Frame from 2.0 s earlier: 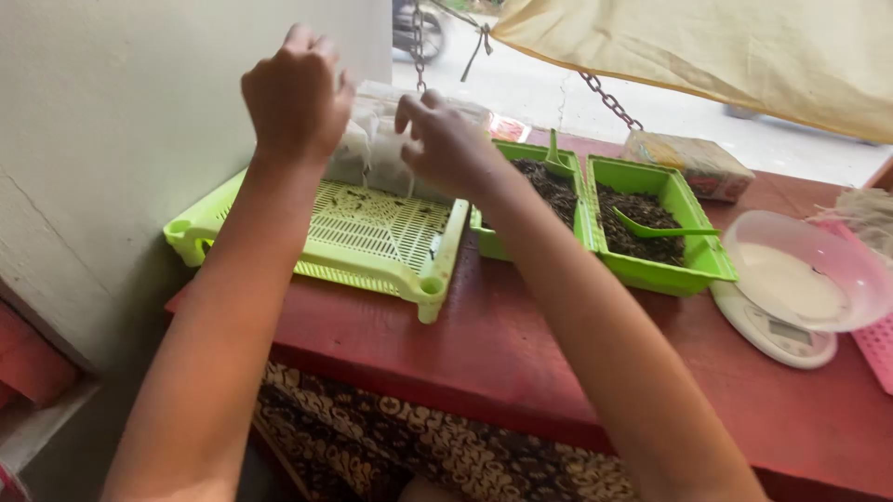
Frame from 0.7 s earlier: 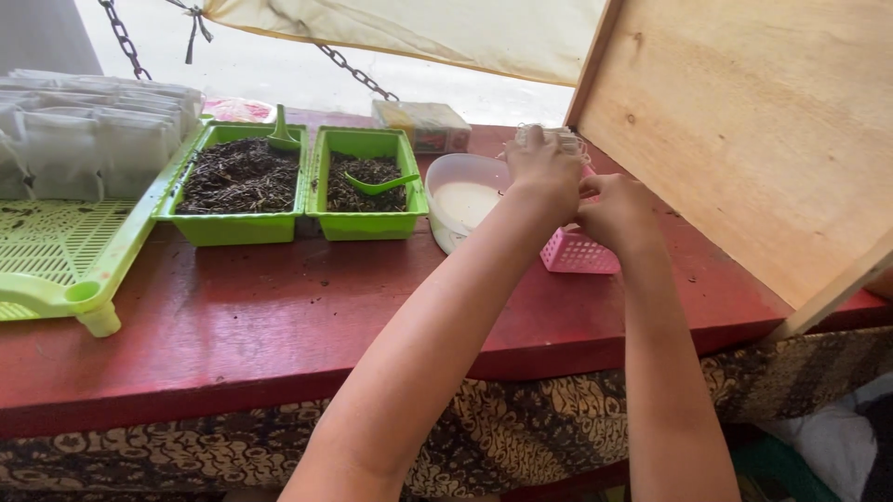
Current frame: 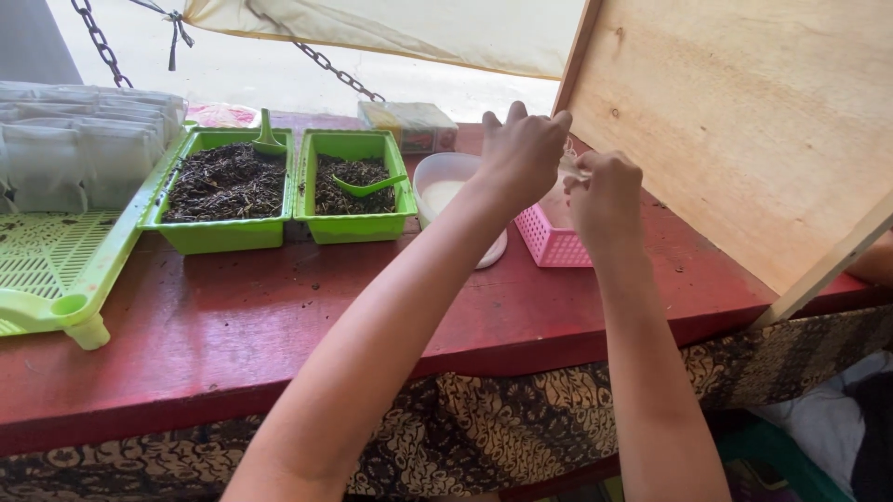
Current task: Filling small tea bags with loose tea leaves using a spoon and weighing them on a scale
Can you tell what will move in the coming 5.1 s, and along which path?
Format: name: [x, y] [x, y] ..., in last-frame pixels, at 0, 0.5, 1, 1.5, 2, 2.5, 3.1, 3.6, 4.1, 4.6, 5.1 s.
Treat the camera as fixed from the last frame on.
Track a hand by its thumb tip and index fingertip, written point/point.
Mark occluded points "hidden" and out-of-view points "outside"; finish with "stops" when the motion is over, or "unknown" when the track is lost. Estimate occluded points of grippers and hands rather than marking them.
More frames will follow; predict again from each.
white drawstring tea bag: hidden [443, 127] [307, 107] [312, 129] [307, 148] [318, 157] [322, 148] [318, 146] [328, 161] stops
left hand: [552, 157]/[557, 135] [415, 105]/[422, 86] [292, 119]/[277, 93] [290, 127]/[282, 102] [296, 126]/[307, 111] [306, 125]/[302, 113] [309, 130]/[311, 141] [337, 172]/[318, 99] [328, 186]/[327, 127] [330, 189]/[322, 134] [335, 184]/[319, 147]
right hand: [571, 178]/[577, 163] [506, 99]/[522, 64] [319, 116]/[295, 89] [341, 138]/[333, 125] [330, 138]/[321, 137] [332, 145]/[337, 131] [335, 138]/[330, 130] [333, 147]/[324, 126] [344, 164]/[329, 143] [344, 173]/[331, 148] [341, 160]/[334, 145]

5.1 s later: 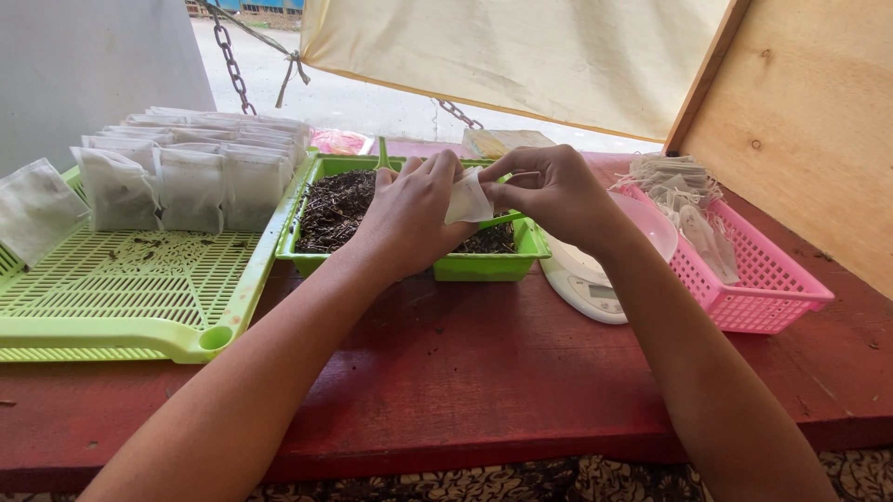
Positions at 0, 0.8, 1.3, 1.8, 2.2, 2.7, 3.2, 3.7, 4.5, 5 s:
white drawstring tea bag: [469, 197] [458, 185] [453, 182] [438, 165] [441, 169] [443, 170] [442, 172] [442, 172] [444, 175] [451, 199]
green plastic spoon: [497, 220] [493, 221] [490, 197] [481, 187] [479, 200] [478, 220] [484, 227] [486, 225] [503, 201] [523, 191]
left hand: [473, 222]/[459, 183] [466, 202]/[446, 175] [460, 201]/[442, 171] [452, 176]/[433, 172] [456, 181]/[432, 174] [457, 183]/[437, 175] [455, 187]/[436, 177] [455, 185]/[437, 176] [456, 189]/[440, 175] [461, 215]/[450, 192]
right hand: [486, 198]/[478, 182] [511, 218]/[516, 211] [515, 190]/[520, 187] [507, 188]/[518, 190] [507, 179]/[511, 179] [507, 193]/[501, 192] [506, 195]/[513, 209] [509, 194]/[510, 208] [547, 162]/[539, 171] [574, 153]/[564, 160]

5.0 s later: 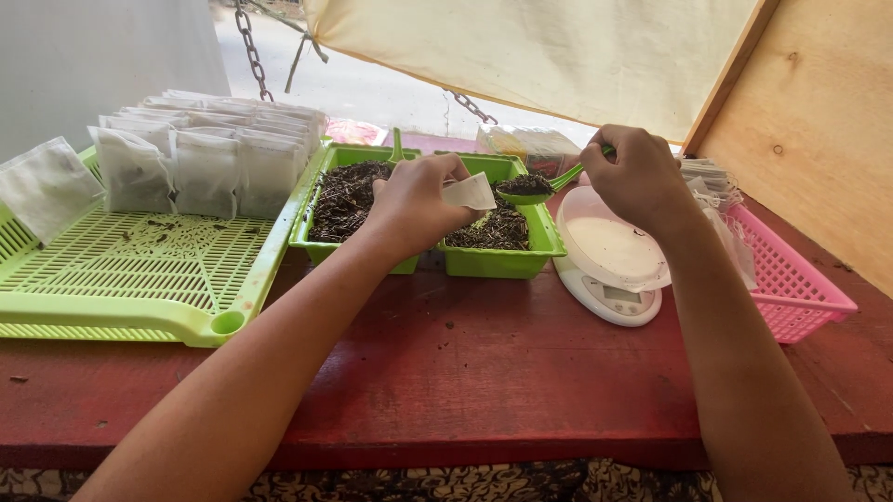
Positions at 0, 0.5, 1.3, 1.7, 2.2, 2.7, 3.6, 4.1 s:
white drawstring tea bag: [469, 194] [475, 200] [475, 195] [474, 188] [476, 181] [464, 165] [452, 171] [459, 172]
green plastic spoon: [548, 187] [535, 188] [522, 181] [513, 176] [509, 168] [508, 145] [508, 217] [495, 223]
left hand: [479, 211]/[468, 187] [489, 224]/[476, 195] [493, 219]/[473, 188] [492, 215]/[472, 186] [498, 205]/[492, 177] [484, 174]/[484, 160] [467, 139]/[498, 136] [462, 135]/[510, 123]
right hand: [597, 151]/[585, 158] [575, 150]/[564, 164] [542, 169]/[533, 163] [525, 181]/[516, 166] [504, 177]/[502, 164] [528, 154]/[527, 134] [535, 193]/[535, 195] [468, 210]/[471, 191]

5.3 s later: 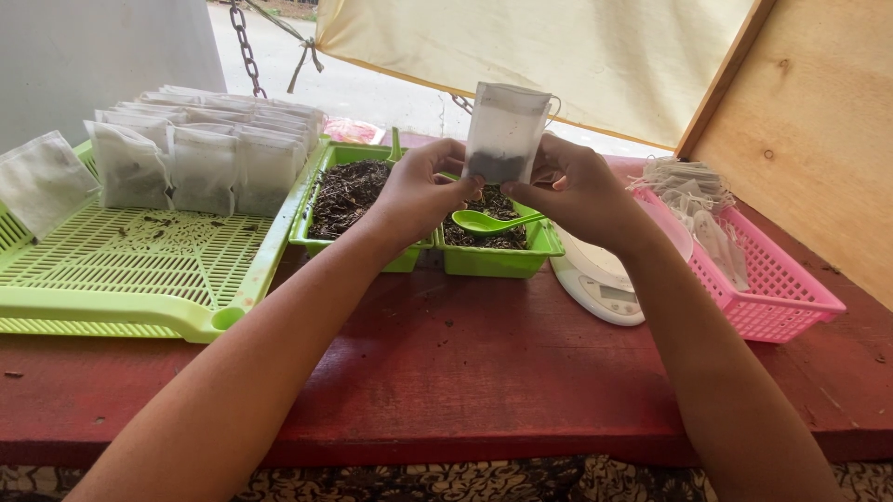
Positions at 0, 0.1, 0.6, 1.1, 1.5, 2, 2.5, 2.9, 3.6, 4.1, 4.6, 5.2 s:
left hand: [482, 181]/[481, 164] [482, 179]/[480, 165] [483, 178]/[477, 165] [485, 174]/[484, 161] [465, 171]/[489, 151] [456, 176]/[484, 154] [468, 171]/[483, 150] [479, 189]/[481, 156] [484, 186]/[479, 155] [489, 173]/[484, 161] [484, 177]/[486, 163] [479, 175]/[483, 165]
right hand: [501, 190]/[505, 172] [504, 189]/[507, 172] [497, 195]/[509, 180] [508, 181]/[514, 174] [520, 165]/[521, 159] [522, 162]/[525, 156] [524, 161]/[525, 154] [522, 165]/[526, 159] [522, 164]/[524, 160] [509, 175]/[514, 167] [515, 180]/[514, 176] [495, 192]/[505, 189]

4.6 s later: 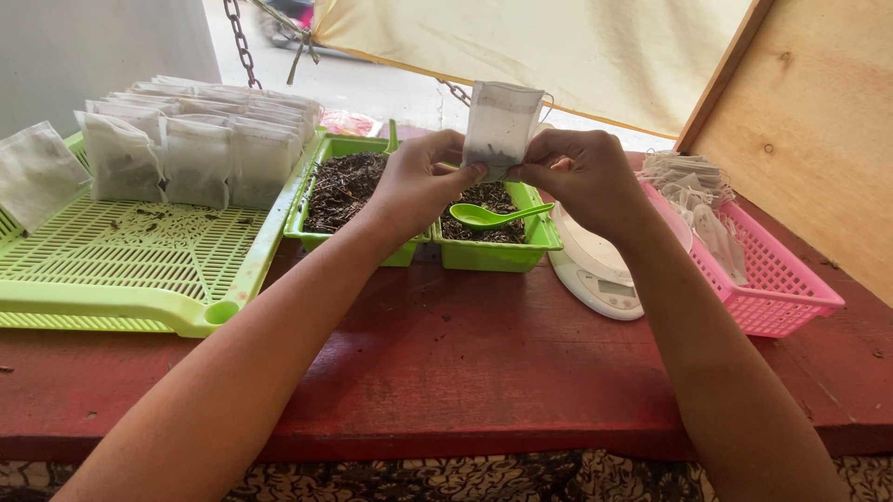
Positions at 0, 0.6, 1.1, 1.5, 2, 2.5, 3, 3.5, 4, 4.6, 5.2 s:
right hand: [514, 172]/[513, 168] [493, 184]/[504, 182] [502, 170]/[512, 172] [501, 167]/[517, 171] [494, 170]/[511, 175] [502, 168]/[511, 163] [505, 166]/[511, 164] [508, 163]/[516, 160] [500, 160]/[504, 159] stops

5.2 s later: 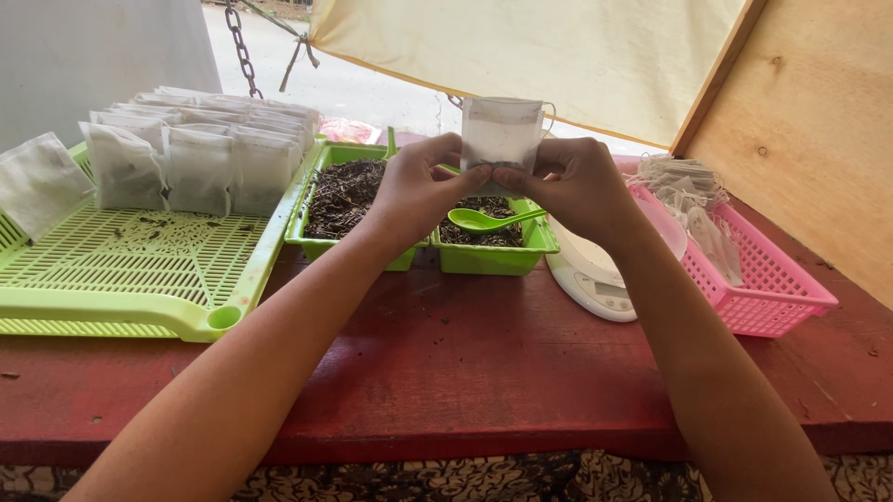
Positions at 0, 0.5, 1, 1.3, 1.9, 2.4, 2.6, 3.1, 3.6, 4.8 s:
white drawstring tea bag: [500, 144] [487, 138] [497, 128] [502, 133] [506, 123] [502, 131] [503, 135] [503, 142] [498, 155] [525, 176]
left hand: [488, 171]/[482, 162] [472, 161]/[467, 152] [480, 170]/[476, 155] [481, 175]/[479, 156] [481, 164]/[476, 155] [492, 174]/[487, 168] [491, 175]/[489, 171] [498, 177]/[489, 159] [493, 167]/[487, 156] [509, 164]/[501, 167]
right hand: [492, 167]/[503, 173] [508, 166]/[507, 178] [495, 165]/[503, 167] [494, 174]/[498, 172] [501, 174]/[507, 170] [503, 172]/[507, 174] [496, 183]/[503, 176] [498, 171]/[498, 167] [498, 184]/[504, 173] [541, 166]/[543, 172]

